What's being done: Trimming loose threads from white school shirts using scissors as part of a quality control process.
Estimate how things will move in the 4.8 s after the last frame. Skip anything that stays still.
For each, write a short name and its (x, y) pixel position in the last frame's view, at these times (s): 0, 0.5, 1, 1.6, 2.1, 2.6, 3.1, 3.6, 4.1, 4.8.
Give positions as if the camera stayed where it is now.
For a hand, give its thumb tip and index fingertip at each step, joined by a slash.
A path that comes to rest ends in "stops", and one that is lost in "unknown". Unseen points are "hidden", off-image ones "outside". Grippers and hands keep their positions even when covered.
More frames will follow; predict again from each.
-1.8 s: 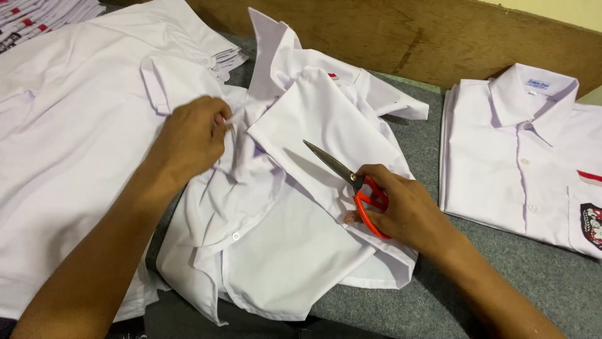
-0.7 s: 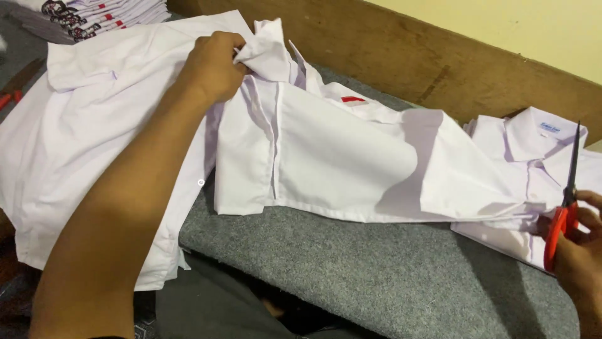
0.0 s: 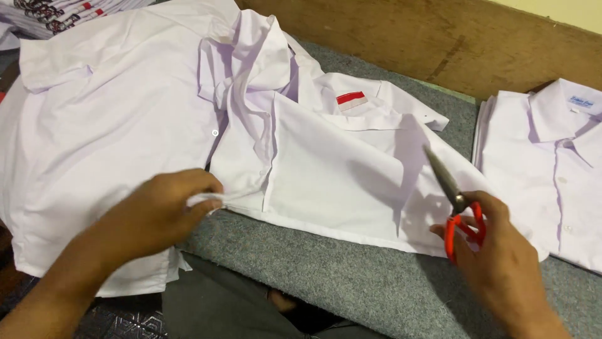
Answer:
red-handled scissors: (458, 203) (469, 211) (398, 224) (426, 262) (437, 275) (432, 270) (421, 241) (420, 256) (417, 256) (406, 259)
left hand: (214, 205)/(217, 200) (163, 202)/(160, 165) (286, 306)/(288, 242) (316, 232)/(322, 222) (325, 274)/(318, 279) (203, 296)/(212, 281) (310, 320)/(335, 306) (339, 236)/(343, 227) stops
right hand: (439, 236)/(473, 198) (460, 239)/(472, 202) (409, 256)/(400, 214) (453, 294)/(429, 250) (461, 304)/(441, 260) (456, 297)/(440, 253) (448, 268)/(427, 226) (445, 278)/(419, 241) (437, 271)/(421, 240) (434, 281)/(409, 243)

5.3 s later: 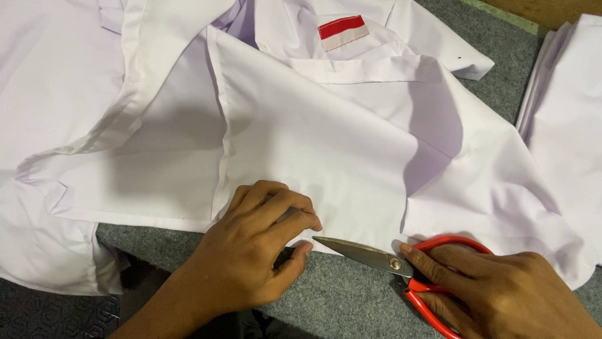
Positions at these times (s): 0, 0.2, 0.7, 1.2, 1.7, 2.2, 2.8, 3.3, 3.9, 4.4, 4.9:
red-handled scissors: (398, 266) (402, 264) (409, 268) (405, 267) (402, 265) (399, 266) (403, 266) (392, 309) outside outside outside
white school shirt with flag patch: (309, 127) (309, 129) (310, 129) (307, 130) (308, 130) (309, 130) (311, 132) (311, 148) (311, 148) (318, 150) (308, 161)
left hand: (309, 246)/(315, 231) (310, 245)/(315, 231) (315, 243)/(315, 239) (310, 237)/(312, 244) (304, 238)/(309, 247) (308, 236)/(311, 246) (299, 238)/(306, 244) outside/(260, 325) outside (45, 212)/(41, 199) (13, 227)/outside
right hand: (431, 295)/(405, 246) (435, 294)/(408, 246) (435, 291)/(415, 247) (430, 293)/(413, 245) (431, 297)/(409, 244) (429, 296)/(407, 246) (430, 298)/(409, 245) (433, 316)/(399, 282) outside outside (343, 333)/(307, 330)

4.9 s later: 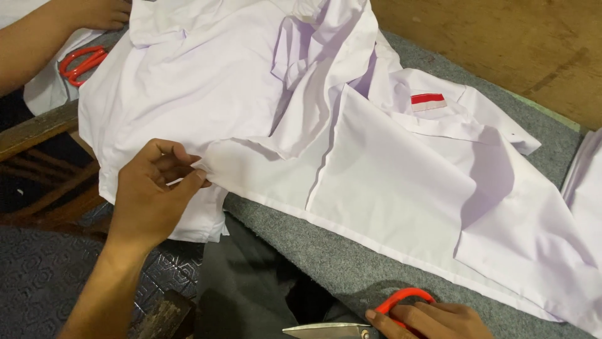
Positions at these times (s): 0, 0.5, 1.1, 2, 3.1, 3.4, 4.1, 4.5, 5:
red-handled scissors: (367, 331) (372, 324) (372, 324) (390, 329) outside (402, 273) (414, 273) (588, 215) (472, 188)
white school shirt with flag patch: (390, 179) (391, 177) (391, 178) (404, 176) (414, 179) (409, 181) (411, 175) (411, 175) (418, 183)
left hand: (204, 172)/(189, 163) (250, 217)/(252, 204) (215, 192)/(217, 180) (328, 284)/(338, 282) (304, 212)/(314, 199) (333, 210)/(339, 200) (287, 184)/(290, 188) (300, 228)/(296, 193) (319, 218)/(318, 199)
right hand: (395, 322)/(369, 307) (395, 314)/(377, 298) (391, 320)/(377, 295) outside/(383, 338) (392, 338)/(377, 318) (413, 299)/(412, 263) (425, 298)/(427, 259) (527, 252)/(592, 206) (433, 226)/(470, 180)

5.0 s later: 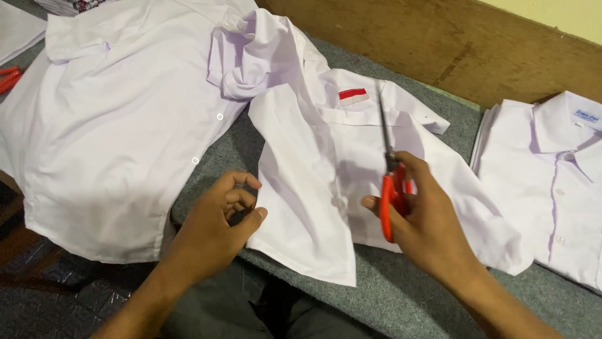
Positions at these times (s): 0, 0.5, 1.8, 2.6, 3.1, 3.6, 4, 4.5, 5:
red-handled scissors: (390, 165) (318, 154) (521, 117) (544, 141) (546, 151) (435, 117) (441, 138) (445, 148) (453, 170)
white school shirt with flag patch: (353, 169) (346, 173) (340, 164) (340, 164) (340, 164) (349, 172) (343, 177) stops
left hand: (263, 212)/(260, 195) (244, 255)/(243, 250) unknown
right hand: (365, 203)/(390, 159) (330, 188)/(325, 149) (483, 158)/(533, 116) (527, 161)/(568, 137) (516, 164)/(562, 143) (406, 150)/(448, 111) (419, 162)/(438, 132) (429, 166)/(449, 139) (462, 195)/(463, 164)

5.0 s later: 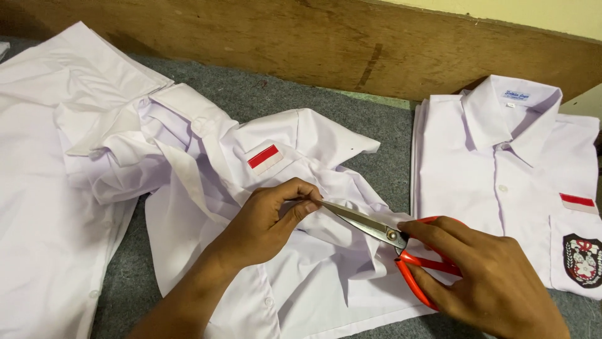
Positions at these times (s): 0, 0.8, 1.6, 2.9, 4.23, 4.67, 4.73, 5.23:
red-handled scissors: (394, 236) (387, 234) (381, 236) (366, 231) (412, 195) (412, 201) (414, 200) (393, 208)
white school shirt with flag patch: (287, 231) (285, 231) (284, 232) (285, 233) (273, 243) (273, 243) (273, 243) (289, 236)
left hand: (313, 203)/(320, 206) (308, 196)/(314, 200) (308, 194)/(312, 200) (308, 192)/(310, 203) outside (249, 211)/(263, 190) (272, 204)/(278, 186) (305, 219)/(307, 179)
right hand: (410, 266)/(403, 230) (412, 265)/(398, 224) (405, 263)/(393, 225) (385, 254)/(377, 218) (417, 222)/(423, 189) (410, 225)/(422, 195) (411, 224)/(424, 194) (357, 258)/(396, 200)

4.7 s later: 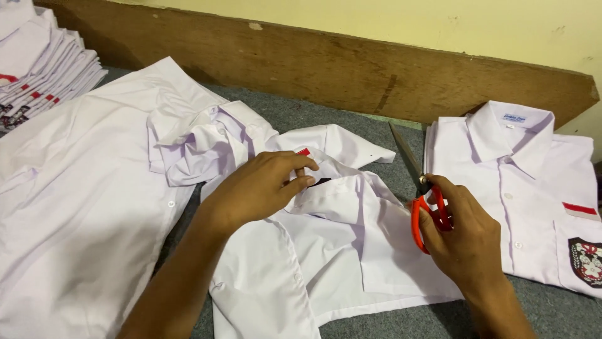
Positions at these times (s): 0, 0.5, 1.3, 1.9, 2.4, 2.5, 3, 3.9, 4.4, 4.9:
red-handled scissors: (423, 186) (406, 194) (399, 197) (392, 207) (410, 258) (392, 263) (397, 267) (385, 269) (390, 273) (386, 269)
white school shirt with flag patch: (309, 217) (320, 212) (309, 203) (309, 201) (304, 200) (302, 201) (294, 199) stops
left hand: (310, 180)/(313, 172) (334, 197)/(336, 170) (286, 181)/(302, 182) (355, 244)/(361, 235) (341, 222)/(344, 210) (335, 217)/(339, 204) (321, 208)/(324, 192) stops
right hand: (421, 206)/(431, 179) (376, 235)/(409, 188) (380, 234)/(392, 193) (373, 236)/(386, 195) (457, 260)/(401, 276) (432, 259)/(387, 282) (423, 277)/(390, 282) (397, 282)/(380, 284) (388, 292)/(381, 285) (394, 286)/(379, 280)

